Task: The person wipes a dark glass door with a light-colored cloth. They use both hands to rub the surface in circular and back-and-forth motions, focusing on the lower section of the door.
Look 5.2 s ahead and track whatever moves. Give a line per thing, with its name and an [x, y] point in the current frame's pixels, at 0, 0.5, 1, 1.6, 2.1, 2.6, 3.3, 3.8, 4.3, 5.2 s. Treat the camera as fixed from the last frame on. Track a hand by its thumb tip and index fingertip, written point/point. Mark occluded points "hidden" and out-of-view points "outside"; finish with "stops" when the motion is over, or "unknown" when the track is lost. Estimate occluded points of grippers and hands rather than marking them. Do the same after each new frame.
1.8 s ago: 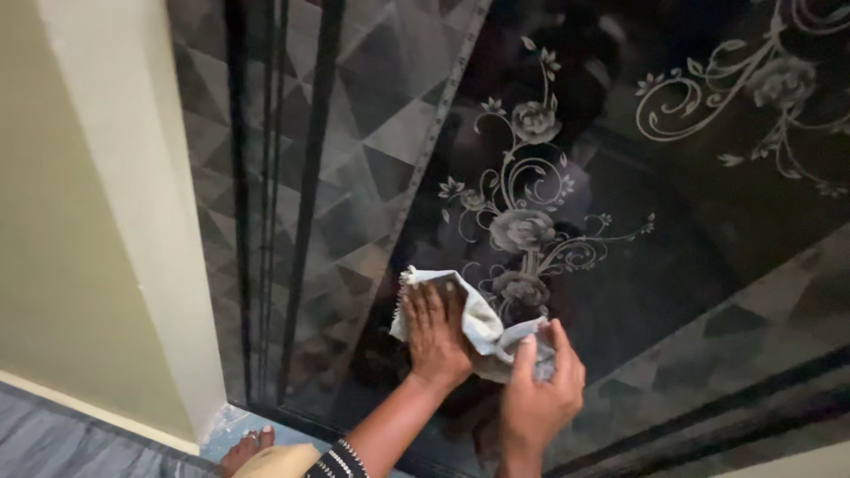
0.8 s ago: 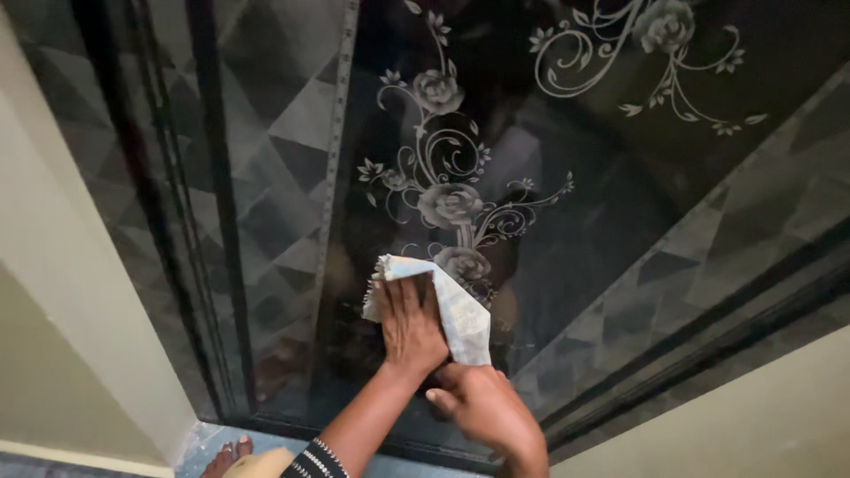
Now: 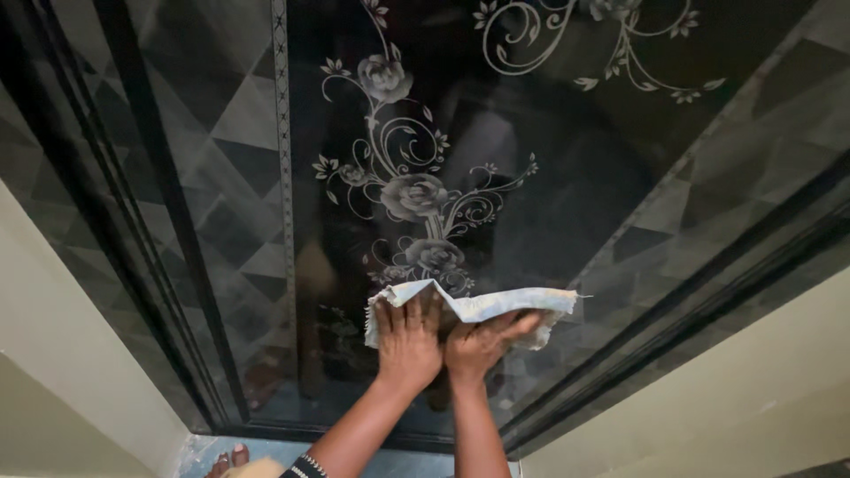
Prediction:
light-colored frayed cloth: [465, 312] [478, 337] [590, 334] [579, 379] [469, 331] [468, 323] [517, 350] [446, 304] [393, 308] [283, 261]
left hand: [440, 333]/[435, 293] [457, 371]/[460, 323] [512, 403]/[520, 360] [528, 423]/[542, 385] [467, 352]/[444, 309] [472, 377]/[457, 336] [501, 406]/[484, 363] [442, 339]/[426, 299] [399, 321]/[364, 297] [288, 255]/[227, 232]
right hand: [474, 309]/[525, 303] [481, 332]/[535, 328] [584, 314]/[656, 311] [592, 365]/[622, 384] [450, 319]/[492, 310] [450, 319]/[488, 300] [522, 337]/[565, 342] [456, 313]/[508, 300] [402, 319]/[425, 311] [321, 301]/[345, 273]

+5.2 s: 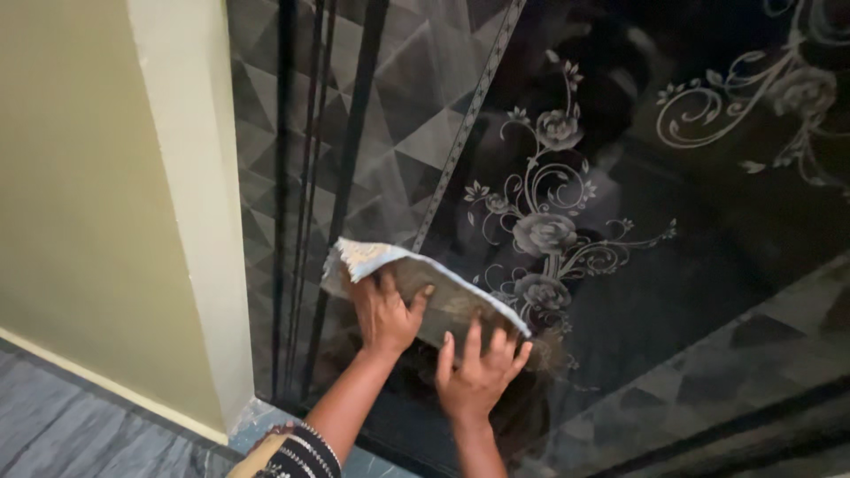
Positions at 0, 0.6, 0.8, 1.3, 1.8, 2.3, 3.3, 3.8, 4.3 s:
light-colored frayed cloth: [425, 292] [431, 309] [456, 301] [491, 329] [445, 302] [457, 317] [536, 344] [509, 358] [528, 322]
left hand: [430, 288]/[385, 254] [445, 310]/[397, 280] [448, 304]/[419, 275] [465, 317]/[443, 297] [477, 320]/[457, 299] [469, 315]/[458, 301] [521, 371]/[519, 348] [493, 383]/[488, 341] [525, 340]/[508, 297]
right hand: [448, 339]/[478, 319] [474, 340]/[501, 331] [498, 338]/[528, 332] [530, 340]/[565, 335] [480, 344]/[485, 344] [484, 345]/[517, 331] [541, 353]/[603, 344] [507, 364]/[563, 369] [538, 348]/[590, 328]

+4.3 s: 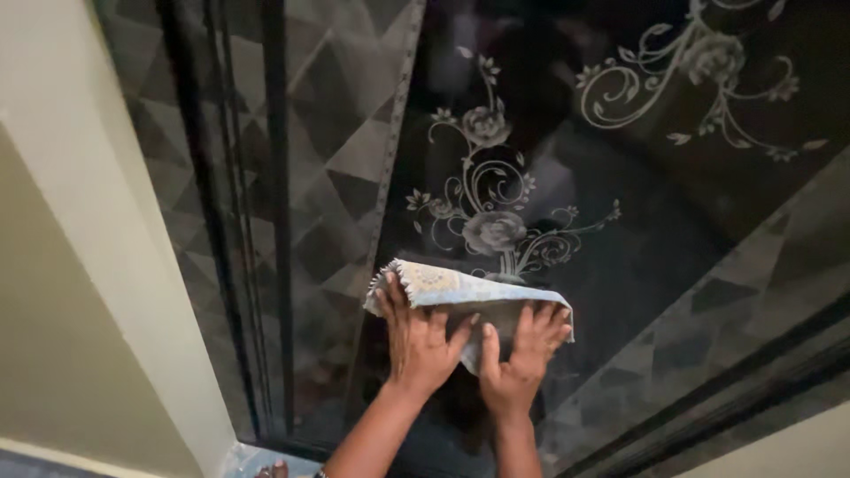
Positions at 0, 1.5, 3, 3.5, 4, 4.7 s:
light-colored frayed cloth: [473, 303] [549, 328] [489, 277] [492, 225] [478, 194] [462, 167]
left hand: [474, 320]/[449, 281] [532, 360]/[523, 323] [447, 292]/[413, 262] [428, 284]/[399, 257] [405, 271]/[368, 237] [387, 268]/[347, 235]
right hand: [486, 326]/[531, 298] [577, 339]/[617, 322] [458, 288]/[505, 252] [430, 224]/[474, 188] [409, 217]/[448, 148] [398, 200]/[427, 137]

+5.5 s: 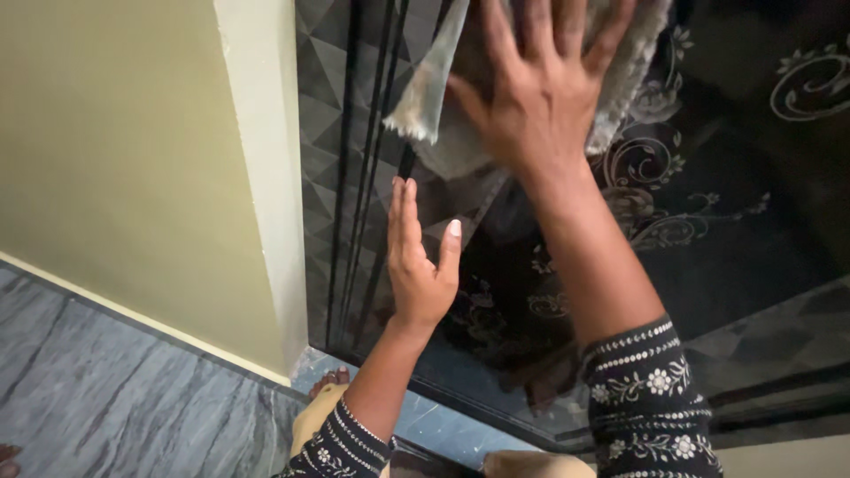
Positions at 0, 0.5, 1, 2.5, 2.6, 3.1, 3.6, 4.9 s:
light-colored frayed cloth: [529, 66] [416, 56] [506, 118] [661, 241] [650, 251] [634, 243] [651, 212] [562, 253]
left hand: [453, 224]/[408, 182] [414, 209]/[368, 174] [452, 222]/[408, 178] [557, 291]/[527, 234] [558, 291]/[526, 236] [559, 295]/[524, 237] [551, 298]/[541, 265] [576, 270]/[580, 197]
right hand: [450, 84]/outside [365, 104]/[364, 12] [439, 169]/[440, 82] [586, 227]/[666, 194] [571, 236]/[645, 205] [543, 237]/[603, 191] [573, 197]/[641, 148] [567, 326]/[629, 291]

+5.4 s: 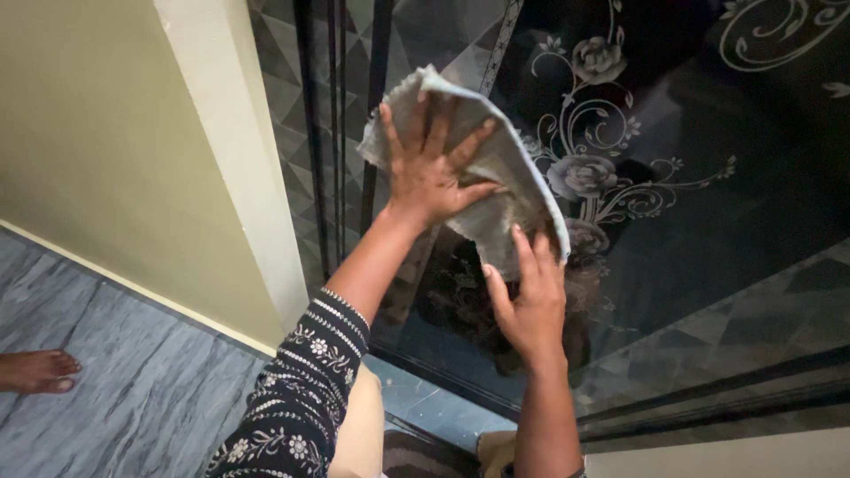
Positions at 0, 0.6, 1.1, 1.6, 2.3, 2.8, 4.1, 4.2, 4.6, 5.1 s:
light-colored frayed cloth: [471, 173] [483, 192] [552, 161] [550, 168] [540, 231] [598, 206] [603, 234] [625, 227] [764, 211] [641, 253]
left hand: [506, 192]/[498, 119] [514, 211]/[489, 143] [596, 206]/[600, 122] [583, 206]/[589, 122] [553, 250]/[552, 189] [622, 246]/[651, 178] [619, 247]/[638, 199] [669, 245]/[692, 193] [819, 263]/outside [657, 292]/[701, 247]
right hand: [489, 270]/[518, 228] [503, 268]/[541, 228] [547, 269]/[607, 229] [549, 271]/[598, 235] [556, 271]/[614, 245] [591, 276]/[660, 252] [585, 285]/[647, 253] [610, 295]/[680, 263] [708, 312]/[781, 296] [646, 287]/[696, 276]

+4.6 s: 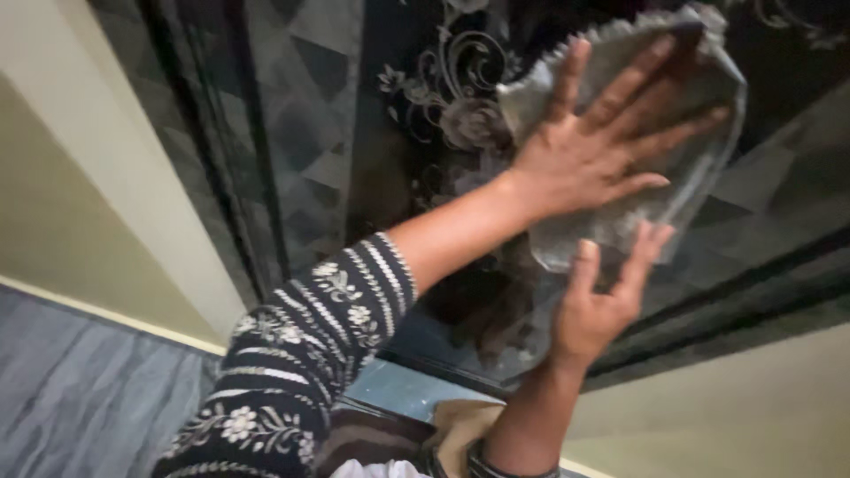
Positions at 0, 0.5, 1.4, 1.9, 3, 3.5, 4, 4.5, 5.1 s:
light-colored frayed cloth: [622, 143] [526, 198] [705, 172] [561, 195] [456, 137] [456, 148] [489, 109] [448, 160] [430, 75]
left hand: [668, 186]/[715, 119] [546, 234]/[573, 184] [730, 218]/[801, 152] [578, 228]/[614, 186] [495, 158]/[478, 80] [494, 169]/[477, 96] [557, 145]/[531, 49] [498, 171]/[473, 101] [474, 117]/[473, 32]
right hand: [586, 246]/[643, 222] [533, 230]/[576, 214] [667, 268]/[719, 260] [561, 234]/[603, 219] [461, 232]/[504, 198] [467, 237]/[513, 200] [510, 240]/[550, 206] [719, 313]/[663, 224] [416, 276]/[450, 204]

